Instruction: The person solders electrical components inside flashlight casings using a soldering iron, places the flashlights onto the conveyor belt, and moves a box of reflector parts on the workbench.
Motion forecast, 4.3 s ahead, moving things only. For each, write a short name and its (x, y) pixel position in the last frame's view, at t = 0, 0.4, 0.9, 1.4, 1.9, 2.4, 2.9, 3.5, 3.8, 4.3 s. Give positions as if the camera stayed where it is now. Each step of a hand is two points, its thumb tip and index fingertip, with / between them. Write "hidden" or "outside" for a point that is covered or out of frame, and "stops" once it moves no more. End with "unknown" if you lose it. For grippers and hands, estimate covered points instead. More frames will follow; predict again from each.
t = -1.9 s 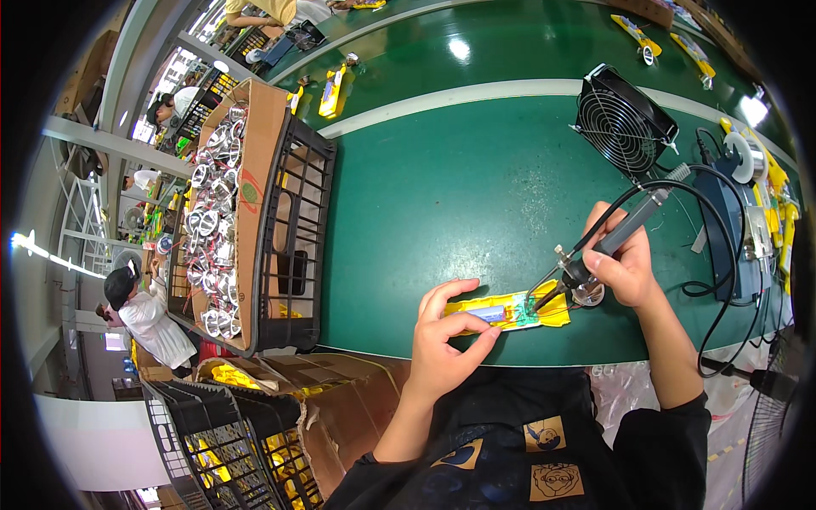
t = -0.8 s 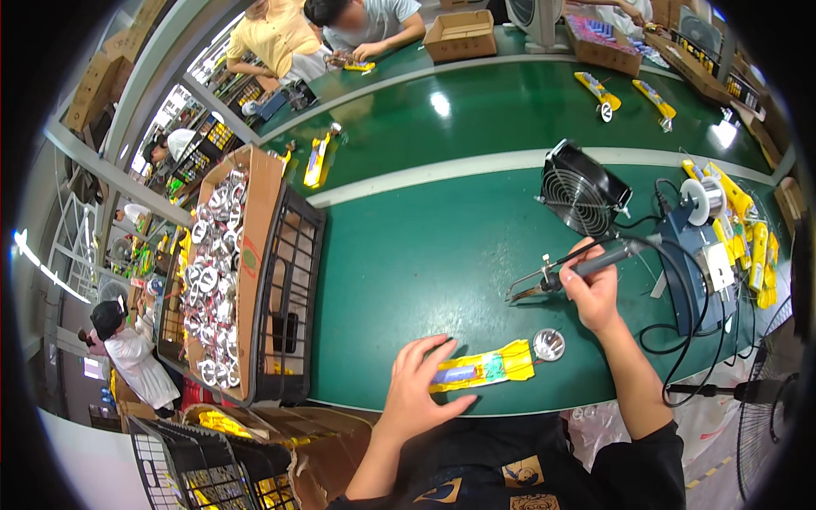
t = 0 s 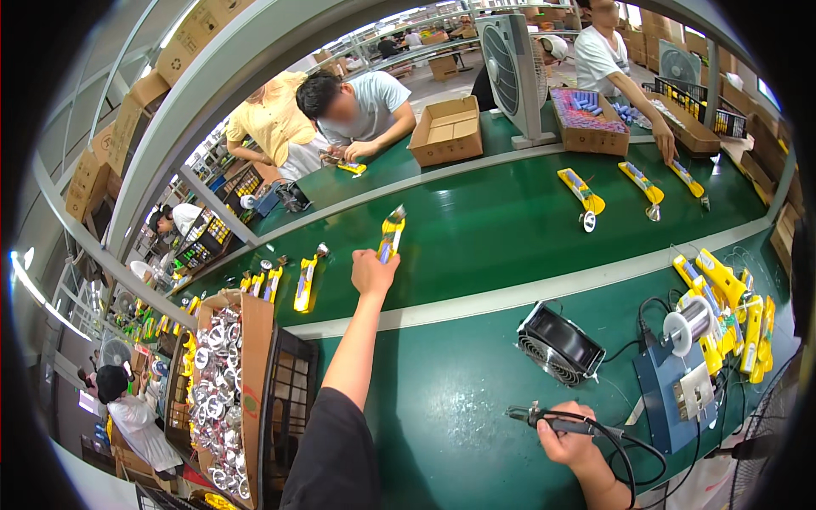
soldering iron: (564, 422) (562, 432) (573, 433) (578, 411) (593, 385) (598, 387) (604, 373) (597, 380) (593, 386) (561, 423)
yellow flashlight casing: (391, 237) (369, 256) stops
yellow flashlight casing: (581, 191) (581, 191) (582, 194) (508, 246) (421, 460) (416, 463) (439, 473) (434, 486) stops
left hand: (398, 257)/(379, 261) (508, 207)/(487, 216) (595, 206)/(577, 195) (473, 254)/(484, 232) (418, 435)/(435, 444) (432, 469)/(394, 437) (423, 485)/(419, 463) (442, 489)/(443, 479) (451, 488)/(453, 485) (446, 491)/(443, 487)
right hand: (539, 423)/(550, 419) (538, 430)/(548, 424) (547, 429)/(552, 423) (553, 408)/(559, 408) (577, 383)/(579, 383) (580, 382)/(583, 382) (587, 367)/(592, 366) (583, 373)/(589, 371) (580, 380)/(587, 377) (560, 417)/(568, 408)

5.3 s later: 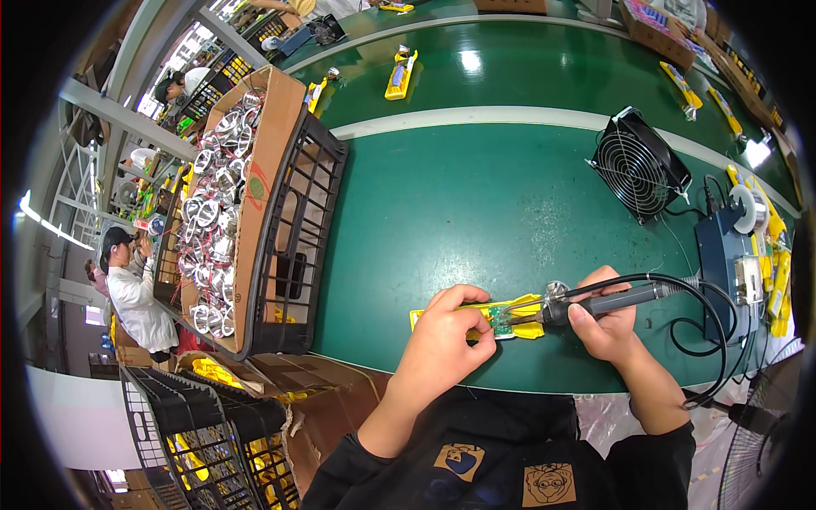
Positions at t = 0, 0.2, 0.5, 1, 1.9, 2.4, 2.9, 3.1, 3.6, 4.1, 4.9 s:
soldering iron: (597, 305) (596, 305) (594, 304) (599, 303) (627, 264) (627, 254) (626, 258) (624, 263) (605, 284) (595, 292) (594, 293)
left hand: (487, 331)/(482, 330) (487, 330)/(483, 328) (487, 329)/(483, 327) (487, 329)/(483, 327) (438, 347)/(444, 336) (455, 365)/(457, 358) (456, 361)/(464, 355) (468, 350)/(469, 344) (475, 339)/(472, 336) stops
right hand: (569, 309)/(578, 300) (568, 308)/(577, 299) (566, 308)/(573, 300) (574, 308)/(581, 298) (625, 254)/(629, 248) (624, 243)/(627, 238) (622, 247)/(625, 242) (620, 252)/(624, 244) (591, 284)/(603, 278) (577, 295)/(583, 287) (577, 297)/(585, 289)

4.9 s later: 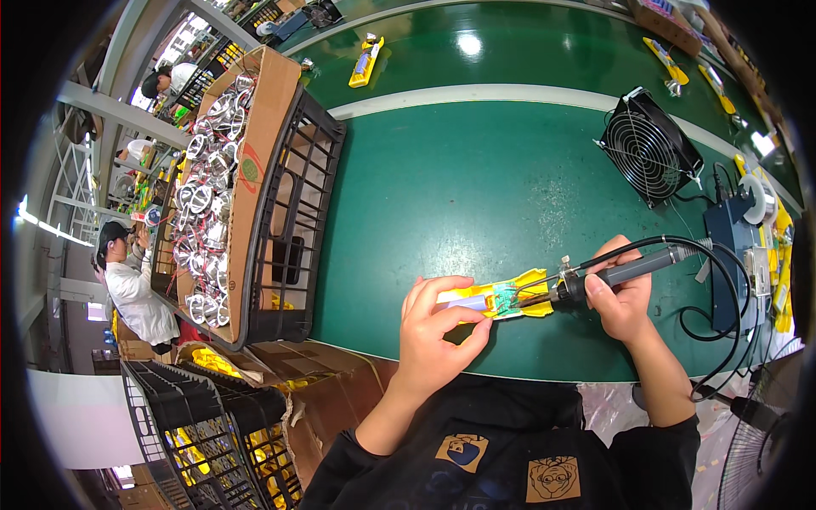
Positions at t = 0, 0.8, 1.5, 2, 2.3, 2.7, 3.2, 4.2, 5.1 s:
soldering iron: (604, 278) (629, 250) (648, 221) (645, 235) (643, 236) (632, 242) (619, 232) (676, 211) (674, 210)
yellow flashlight casing: (490, 301) (491, 299) (478, 285) (447, 50) (437, 51) (425, 52) stops
yellow flashlight casing: (666, 60) (666, 60) (666, 60) (666, 60) (666, 60) (647, 54) (596, 55) (502, 274) (495, 303)
left hand: (483, 323)/(480, 318) (484, 320)/(481, 315) (453, 304)/(460, 271) (469, 54)/(441, 61) (521, 36)/(492, 14) (648, 75)/(646, 70) (554, 37)/(559, 37) (499, 232)/(513, 215) (477, 319)/(485, 294)
right hand: (587, 282)/(595, 273) (627, 242)/(632, 233) (632, 213)/(638, 215) (627, 225)/(633, 227) (621, 226)/(629, 225) (605, 226)/(614, 220) (596, 224)/(606, 217) (665, 200)/(666, 204) (657, 195)/(660, 198)

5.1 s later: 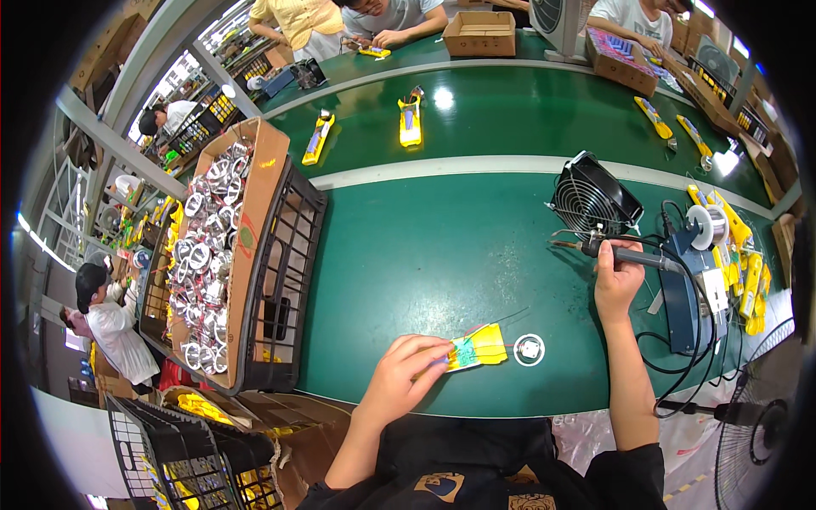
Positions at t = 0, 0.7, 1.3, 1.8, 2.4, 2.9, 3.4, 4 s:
soldering iron: (620, 254) (616, 262) (574, 322) (562, 328) (560, 328) (558, 328) (569, 319) (595, 285)
left hand: (444, 368)/(449, 346) (457, 365)/(455, 360) (464, 368)/(461, 364) (465, 366)/(461, 365) unknown
right hand: (602, 243)/(606, 245) (614, 253)/(619, 250) (561, 324)/(566, 314) (540, 334)/(548, 324) unknown

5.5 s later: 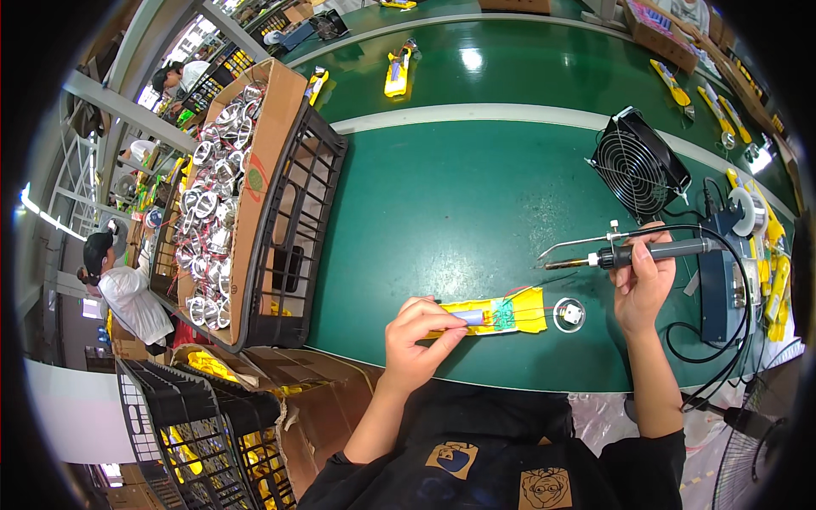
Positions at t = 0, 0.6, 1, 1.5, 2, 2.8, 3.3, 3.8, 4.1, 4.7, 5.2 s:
soldering iron: (635, 254) (611, 283) (604, 285) (600, 288) (601, 289) (614, 280) (611, 282) (634, 269) (663, 259) (654, 263) (642, 243)
yellow flashlight casing: (487, 315) (490, 315) (490, 315) (489, 314) (489, 314) (489, 315) (488, 316) (487, 316) (468, 291) (461, 59) (458, 62)
left hand: (462, 329)/(459, 324) (477, 336)/(472, 332) (476, 339)/(472, 333) (476, 335)/(475, 328) (477, 333)/(476, 328) (476, 334)/(477, 326) (478, 332)/(475, 327) (477, 340)/(473, 308) (444, 314)/(440, 286) (473, 75)/(447, 74) (364, 343)/(363, 341)
right hand: (640, 237)/(640, 240) (593, 284)/(610, 272) (586, 289)/(599, 280) (580, 292)/(588, 287) (578, 296)/(587, 286) (599, 280)/(607, 274) (596, 282)/(607, 275) (629, 264)/(629, 256) (676, 249)/(671, 244) (662, 252)/(659, 248) (646, 236)/(639, 236)

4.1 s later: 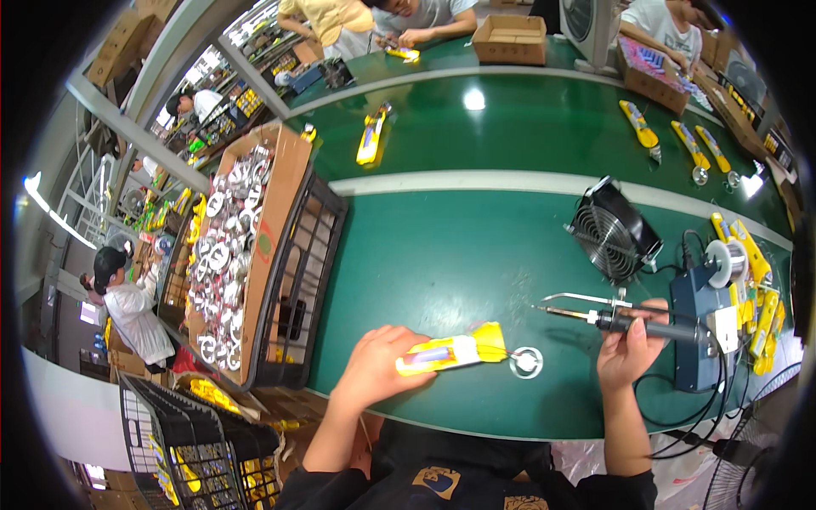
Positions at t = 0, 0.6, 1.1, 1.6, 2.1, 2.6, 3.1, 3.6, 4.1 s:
soldering iron: (630, 324) (625, 325) (613, 308) (597, 298) (464, 261) (474, 261) (390, 306) stops
yellow flashlight casing: (450, 352) (459, 121) stops
cardboard box of reflectors: (238, 252) (238, 252) (238, 252) (238, 252) (238, 252) (238, 252) (246, 268) (236, 263) (202, 263)
left hand: (429, 370)/(427, 346) (470, 136)/(445, 135) (359, 390)/(358, 388) (209, 328)/(200, 323) (274, 401)/(258, 395) (263, 390)/(250, 381) (242, 407)/(229, 397) (175, 459)/(175, 451) (199, 360)/(183, 337)
right hand: (641, 317)/(639, 310) (631, 316)/(631, 311) (617, 302)/(612, 301) (599, 284)/(593, 286) (484, 242)/(478, 255) (488, 242)/(485, 276) (282, 297)/(260, 300) (259, 304)/(250, 298) (223, 270)/(217, 259)

